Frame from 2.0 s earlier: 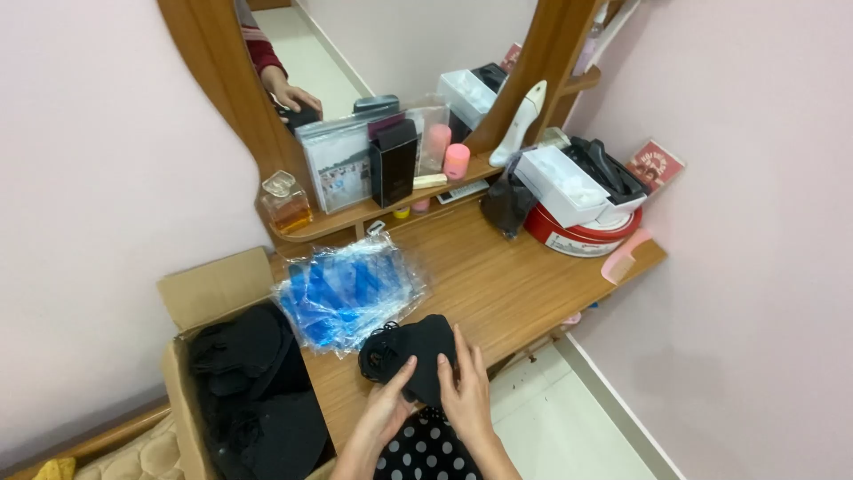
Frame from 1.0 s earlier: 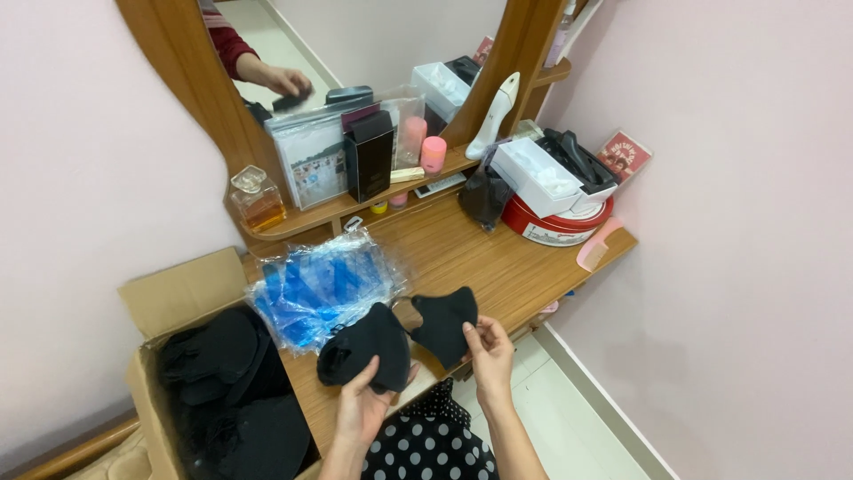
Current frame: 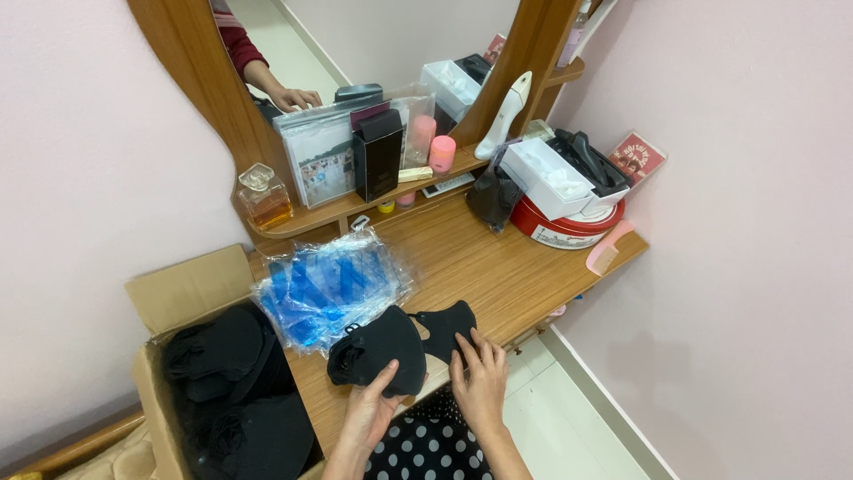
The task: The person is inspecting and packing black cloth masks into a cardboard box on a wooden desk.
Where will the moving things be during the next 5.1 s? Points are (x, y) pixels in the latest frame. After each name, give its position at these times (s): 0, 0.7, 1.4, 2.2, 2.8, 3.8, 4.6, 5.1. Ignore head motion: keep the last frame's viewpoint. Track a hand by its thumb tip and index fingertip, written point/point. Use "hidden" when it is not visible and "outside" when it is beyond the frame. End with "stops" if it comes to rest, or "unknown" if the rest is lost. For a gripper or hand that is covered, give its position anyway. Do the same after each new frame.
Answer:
black cloth mask: hidden hidden (398, 343) (445, 336) (446, 333) (453, 331) stops
left hand: (397, 363)/(388, 340) (399, 364)/(393, 346) (400, 370)/(398, 357) (391, 367)/(382, 341) (392, 367)/(388, 345) (396, 368)/(383, 345) (398, 367)/(396, 358) (395, 368)/(384, 347)
right hand: (454, 354)/(457, 335) (420, 372)/(424, 342) (432, 365)/(433, 364) (470, 349)/(472, 344) (467, 350)/(466, 343) (438, 357)/(432, 345) (412, 371)/(413, 363) (437, 365)/(433, 362)

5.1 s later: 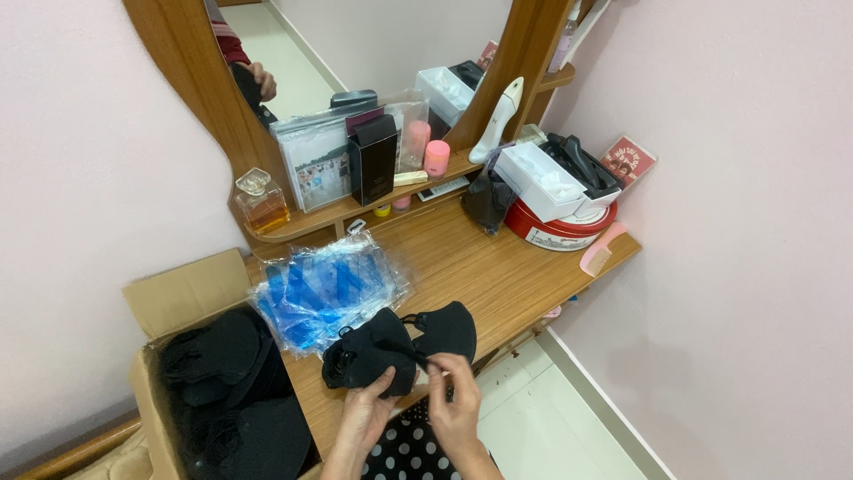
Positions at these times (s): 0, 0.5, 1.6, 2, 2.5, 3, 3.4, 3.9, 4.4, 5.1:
black cloth mask: (399, 341) (441, 332) (447, 332) (447, 332) (447, 332) (447, 332) (447, 332) (447, 332) (447, 332) hidden
black cloth mask: hidden hidden hidden hidden hidden hidden hidden (393, 346) (393, 344) (440, 337)
right hand: (432, 366)/(428, 362) (463, 347)/(472, 332) (446, 358)/(450, 337) (449, 357)/(454, 335) (401, 376)/(414, 340) (398, 377)/(414, 340) (398, 375)/(411, 339) (397, 371)/(404, 368) (418, 360)/(417, 362) (457, 351)/(463, 337)

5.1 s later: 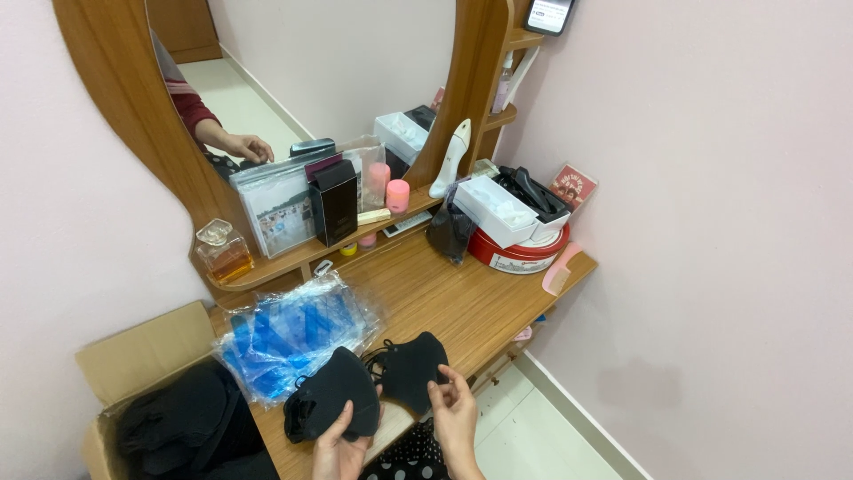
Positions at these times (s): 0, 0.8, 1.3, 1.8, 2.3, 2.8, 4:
black cloth mask: hidden hidden hidden hidden hidden (365, 380) (416, 364)
left hand: (351, 402)/(345, 380) (354, 401)/(346, 381) (361, 402)/(354, 381) stops
right hand: (432, 382)/(438, 367) (441, 380)/(445, 366) (440, 380)/(442, 368) (418, 387)/(417, 374) (377, 412)/(382, 380) (392, 397)/(393, 397) (428, 381)/(437, 365)

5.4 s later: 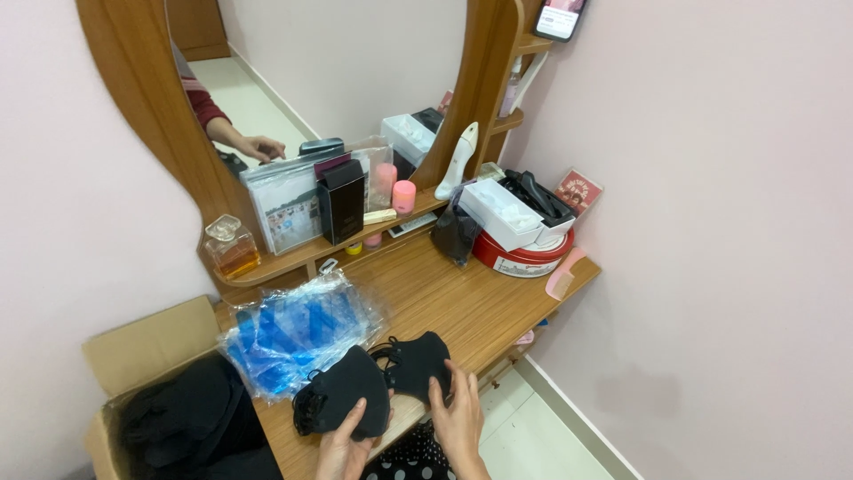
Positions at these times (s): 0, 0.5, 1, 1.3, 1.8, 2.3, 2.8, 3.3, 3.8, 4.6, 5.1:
black cloth mask: hidden hidden (366, 378) (372, 382) (419, 356) stops
black cloth mask: hidden hidden hidden hidden hidden hidden hidden hidden hidden (366, 378) (385, 368)
right hand: (433, 378)/(445, 361) (385, 399)/(392, 370) (376, 408)/(378, 402) (395, 394)/(396, 396) (441, 370)/(442, 371) (435, 376)/(455, 355) (428, 379)/(445, 358) (427, 380)/(445, 358) (387, 398)/(390, 374) (385, 401)/(385, 398) (416, 386)/(415, 378)

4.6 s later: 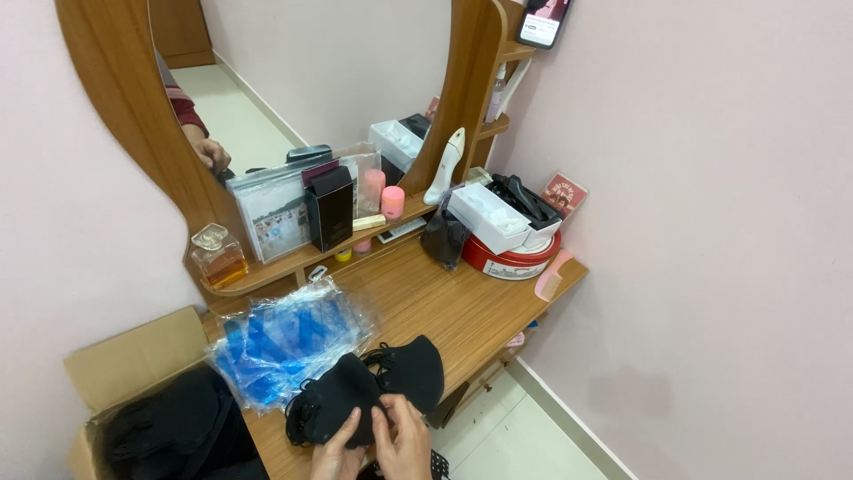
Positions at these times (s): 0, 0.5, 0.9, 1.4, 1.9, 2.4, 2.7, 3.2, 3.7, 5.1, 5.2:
black cloth mask: (357, 387) (376, 376) (408, 368) (410, 370) (412, 368) (412, 368) (412, 368) (412, 368) (412, 368) hidden hidden
black cloth mask: hidden hidden hidden hidden hidden hidden hidden (357, 384) (367, 385) (407, 370) (407, 370)
right hand: (377, 409)/(377, 406) (408, 392)/(407, 385) (430, 379)/(434, 373) (427, 382)/(438, 367) (425, 386)/(431, 371) (426, 382)/(434, 367) (379, 406)/(385, 380) (364, 416)/(365, 409) (397, 395)/(394, 394) (425, 383)/(426, 375) (425, 383)/(426, 374)

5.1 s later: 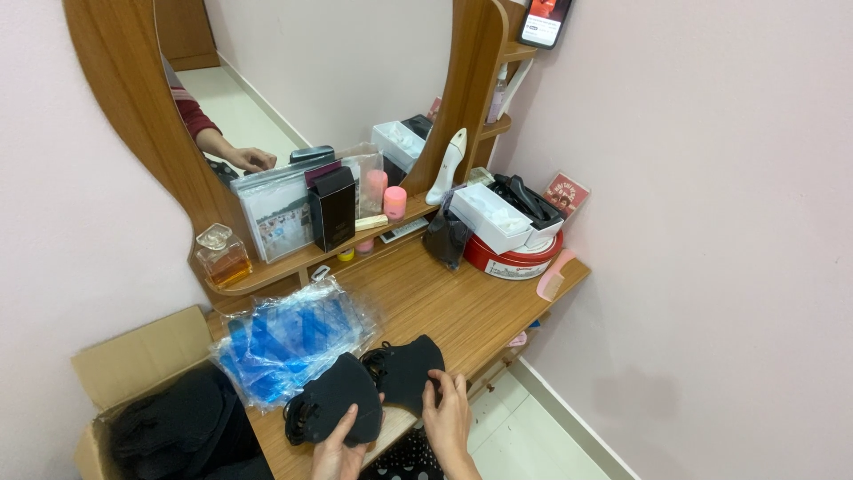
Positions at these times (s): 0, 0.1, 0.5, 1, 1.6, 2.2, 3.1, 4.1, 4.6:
black cloth mask: hidden hidden hidden (356, 382) (401, 362) (411, 369) stops
black cloth mask: hidden hidden hidden hidden hidden hidden hidden (359, 381) (378, 372)
left hand: (355, 404)/(344, 386) (355, 403)/(347, 388) (359, 408)/(346, 389) (360, 407)/(356, 397) (359, 409)/(353, 388) (359, 411)/(357, 389) (358, 404)/(357, 388) (362, 406)/(365, 405) (361, 409)/(359, 392)
right hand: (428, 382)/(429, 374) (428, 382)/(429, 373) (381, 402)/(387, 376) (367, 413)/(367, 401) (425, 376)/(426, 372) (438, 377)/(442, 365) (426, 381)/(433, 370) (365, 413)/(370, 405) (405, 392)/(405, 388)

